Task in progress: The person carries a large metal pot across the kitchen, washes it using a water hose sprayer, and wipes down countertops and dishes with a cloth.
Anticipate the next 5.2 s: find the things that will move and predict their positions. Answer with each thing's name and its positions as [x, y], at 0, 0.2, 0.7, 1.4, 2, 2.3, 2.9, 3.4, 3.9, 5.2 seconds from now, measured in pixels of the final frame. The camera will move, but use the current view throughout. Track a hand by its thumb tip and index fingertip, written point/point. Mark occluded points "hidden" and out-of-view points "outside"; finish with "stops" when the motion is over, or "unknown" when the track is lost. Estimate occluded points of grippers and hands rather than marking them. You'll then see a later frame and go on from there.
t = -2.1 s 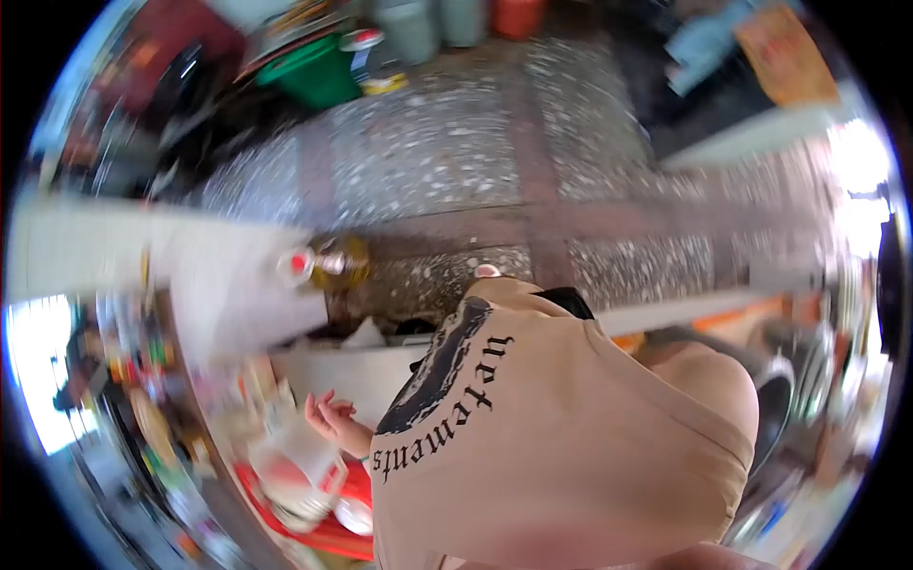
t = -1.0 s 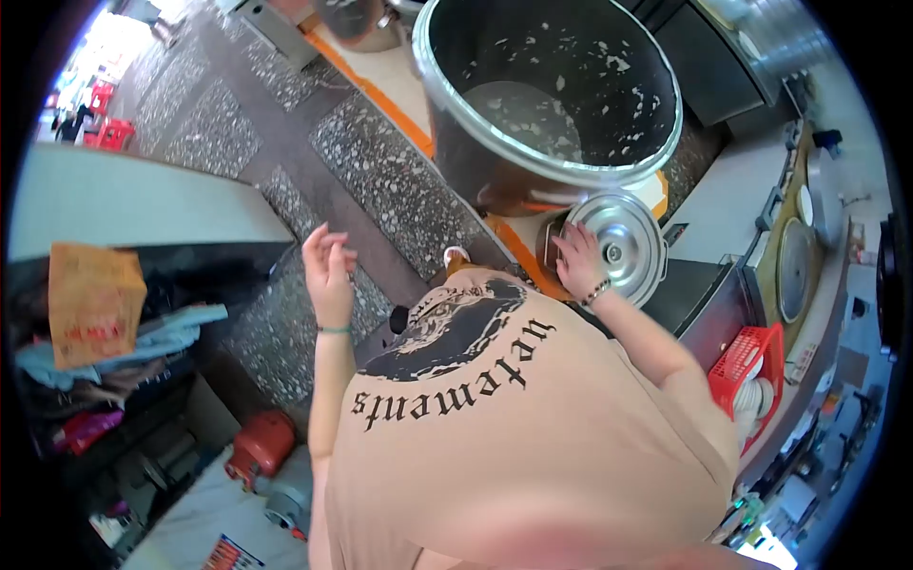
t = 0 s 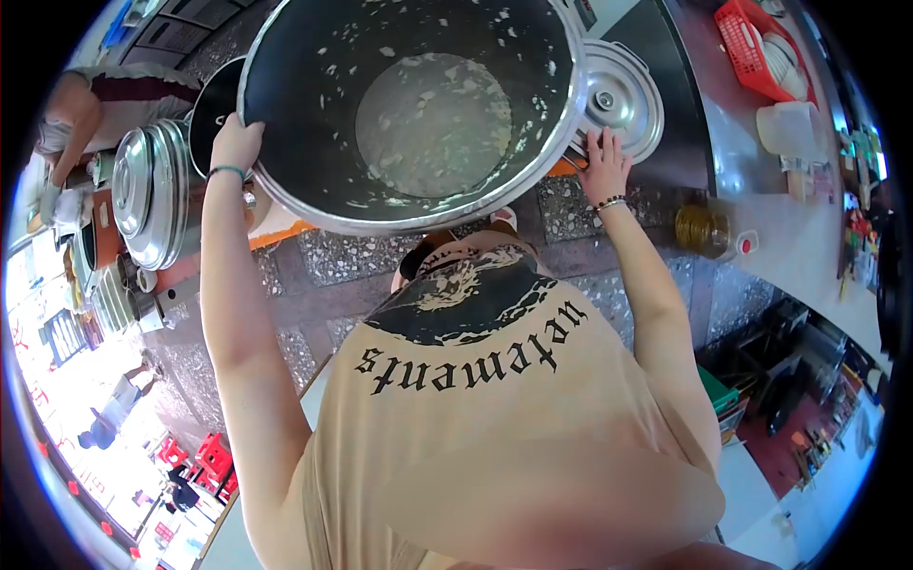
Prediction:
large steel stockpot with food residue: [414, 107] [410, 123] [399, 157] [410, 176] [415, 220] [454, 275] [542, 323] [551, 288] [540, 281] [543, 281]
small lidded steel pot: [611, 107] [611, 107] [611, 107] [611, 107] [611, 107] [611, 107] [611, 107] [611, 107] hidden [570, 109]
left hand: [259, 122]/[246, 122] [262, 156]/[249, 155] [276, 246]/[265, 244] [253, 187]/[246, 180] [270, 211]/[266, 192] [332, 311]/[320, 291] [499, 320]/[487, 304] [526, 257]/[524, 245] [518, 249]/[515, 232] [495, 96]/[490, 105]
right hand: [584, 170]/[593, 130] [587, 174]/[594, 134] [583, 158]/[608, 127] [544, 204]/[580, 161] [532, 313]/[547, 285] [566, 356]/[577, 334] [597, 390]/[600, 379] [577, 348]/[582, 342] [564, 333]/[573, 332] [628, 147]/[612, 132]

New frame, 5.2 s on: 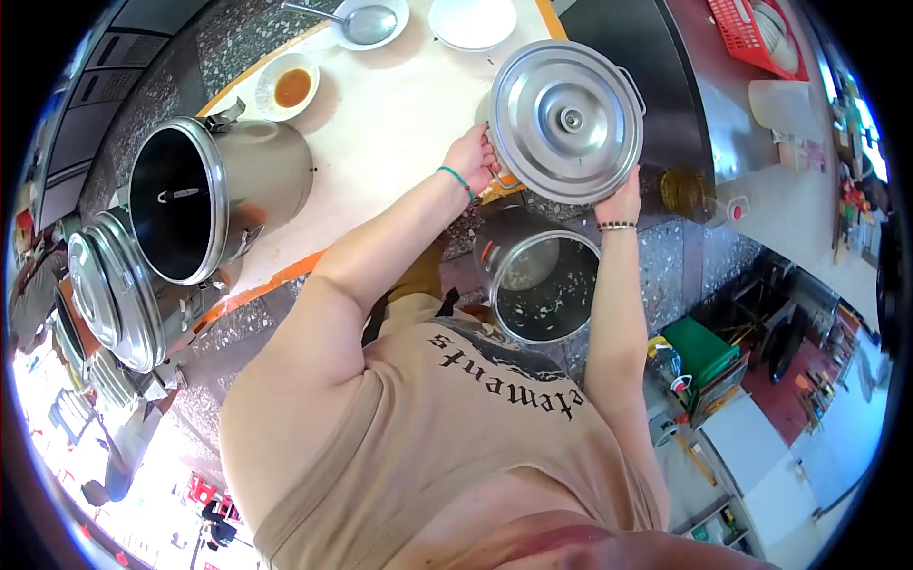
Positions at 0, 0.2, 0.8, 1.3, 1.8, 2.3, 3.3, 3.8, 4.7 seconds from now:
large steel stockpot with food residue: [539, 278] [539, 278] [539, 278] [539, 278] [539, 283] [535, 277] [710, 358] [743, 340] [760, 310]
small lidded steel pot: [566, 123] [539, 128] [431, 124] [372, 124] [391, 121] stops
left hand: [484, 125]/[481, 140] [451, 130]/[446, 144] [346, 122]/[340, 133] [310, 131]/[323, 136] [488, 269]/[479, 262] [542, 257]/[537, 249] [750, 325]/[747, 318] [775, 313]/[773, 306] [768, 300]/[766, 295]
right hand: [637, 167]/[616, 148] [606, 176]/[587, 163] [501, 192]/[500, 174] [479, 192]/[473, 174] [562, 322]/[572, 338] [573, 338]/[572, 335] [693, 408]/[690, 408] [732, 385]/[728, 386] [755, 353]/[753, 352]

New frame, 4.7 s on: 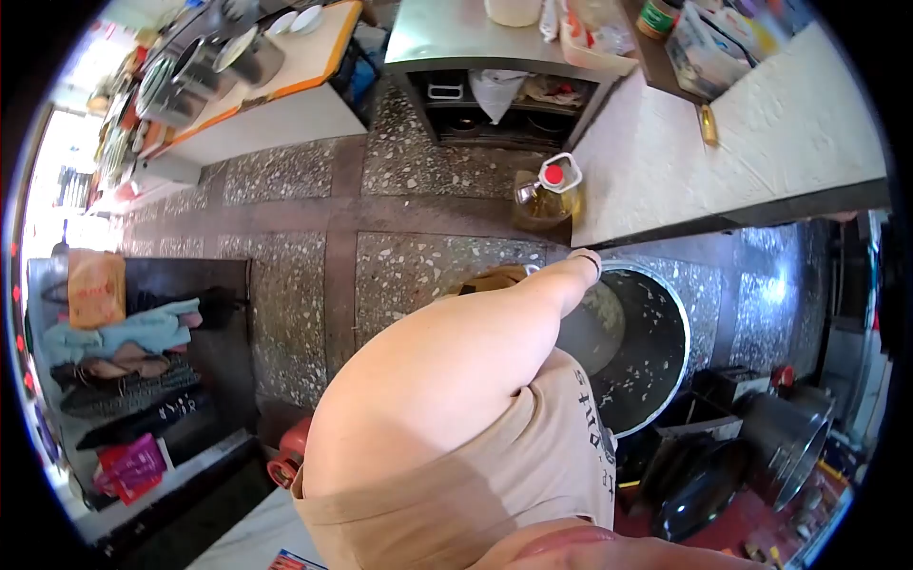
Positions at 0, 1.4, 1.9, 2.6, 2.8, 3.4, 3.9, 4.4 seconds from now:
large steel stockpot with food residue: [625, 346] [314, 149] [299, 129] [270, 127] [273, 126] [263, 116] [264, 118] [266, 124]
left hand: [589, 274]/[589, 269] [256, 163]/[254, 165] [249, 153]/[249, 157] [234, 131]/[234, 131] [239, 130]/[240, 130] [233, 115]/[232, 122] stops
right hand: [600, 426]/[598, 425] [379, 163]/[391, 167] [353, 124]/[360, 123] [300, 139]/[310, 141] [296, 140]/[307, 143] [291, 115]/[298, 120] [288, 123]/[297, 127] [290, 138]/[297, 141]

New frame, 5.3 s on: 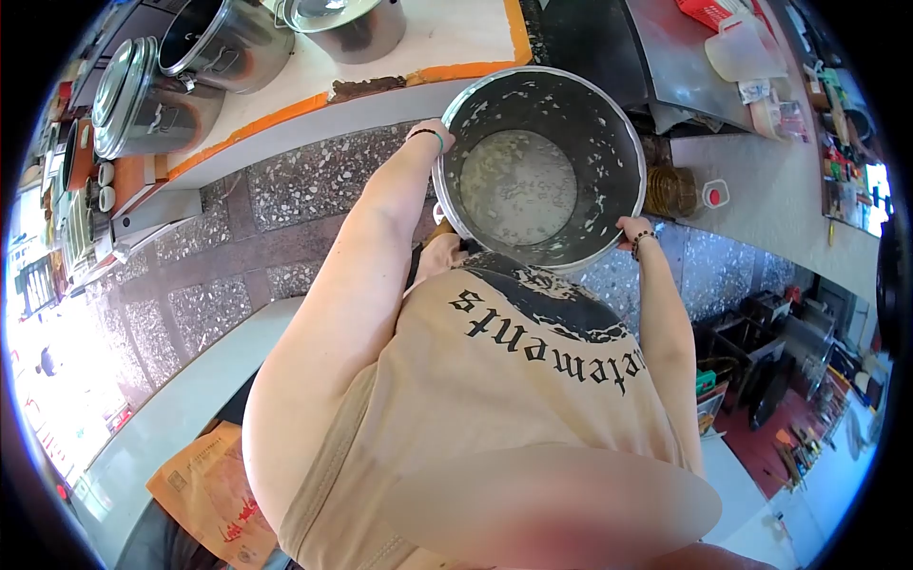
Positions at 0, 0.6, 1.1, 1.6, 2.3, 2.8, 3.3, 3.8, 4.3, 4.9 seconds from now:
large steel stockpot with food residue: [539, 168] [545, 163] [537, 157] [522, 146] [525, 142] [523, 148] [530, 164] [536, 186] [521, 169] [495, 186]
left hand: [449, 140]/[437, 139] [453, 135]/[436, 139] [439, 138]/[426, 144] [424, 135]/[411, 143] [423, 132]/[411, 135] [426, 133]/[415, 141] [440, 140]/[425, 139] [464, 148]/[450, 139] [457, 144]/[446, 136] [438, 175]/[430, 172]
right hand: [618, 222]/[618, 227] [627, 214]/[628, 217] [621, 199]/[622, 204] [610, 187]/[612, 190] [612, 180]/[613, 185] [611, 185]/[614, 190] [608, 209]/[609, 214] [592, 247]/[593, 253] [577, 215]/[578, 220] [550, 229]/[548, 232]

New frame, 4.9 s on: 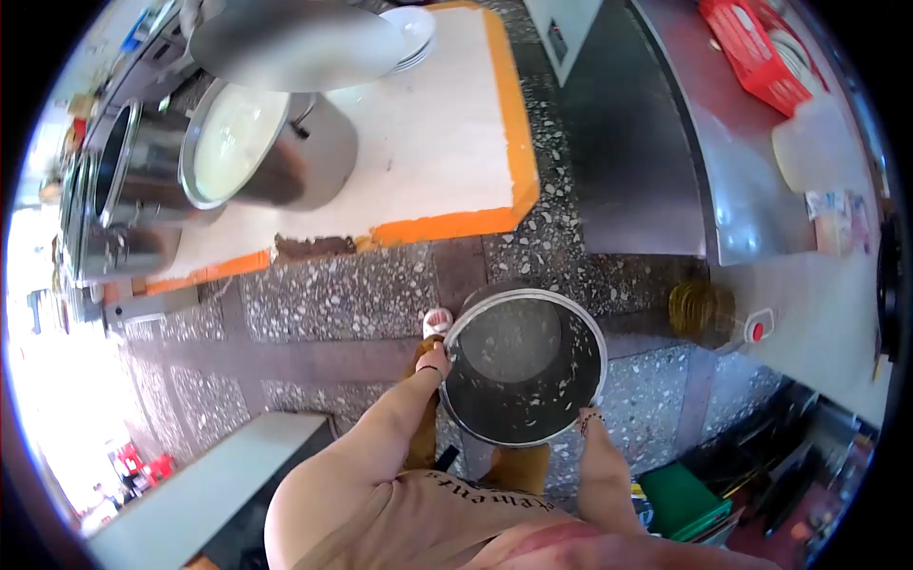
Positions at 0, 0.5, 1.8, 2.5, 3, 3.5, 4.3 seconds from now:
left hand: [450, 360]/[439, 350] [395, 411]/[394, 398] [309, 394]/[309, 381] [248, 323]/[251, 312] [246, 314]/[251, 304] [242, 318]/[249, 308] [268, 369]/[282, 361]
right hand: [583, 411]/[579, 411] [495, 431]/[495, 423] [527, 480]/[528, 476] [358, 401]/[372, 391] [363, 423]/[374, 421] [373, 425]/[383, 419] [375, 450]/[384, 443]

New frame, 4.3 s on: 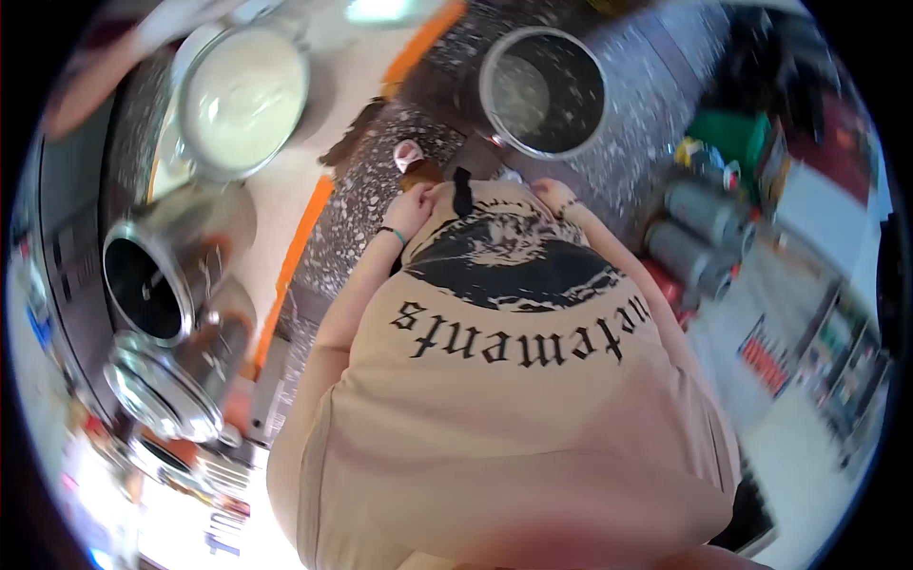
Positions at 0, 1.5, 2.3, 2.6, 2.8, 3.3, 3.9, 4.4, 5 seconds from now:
large steel stockpot with food residue: [536, 93] [593, 90] [796, 105] [807, 85] [805, 60] hidden hidden hidden hidden
left hand: [428, 200]/[429, 189] [542, 39]/[533, 33] [784, 52]/[776, 48] [800, 43]/[796, 36] unknown
right hand: [532, 192]/[530, 189] [633, 140]/[630, 142] [806, 159]/[802, 162] [814, 128]/[811, 131] [818, 99]/[815, 100] unknown

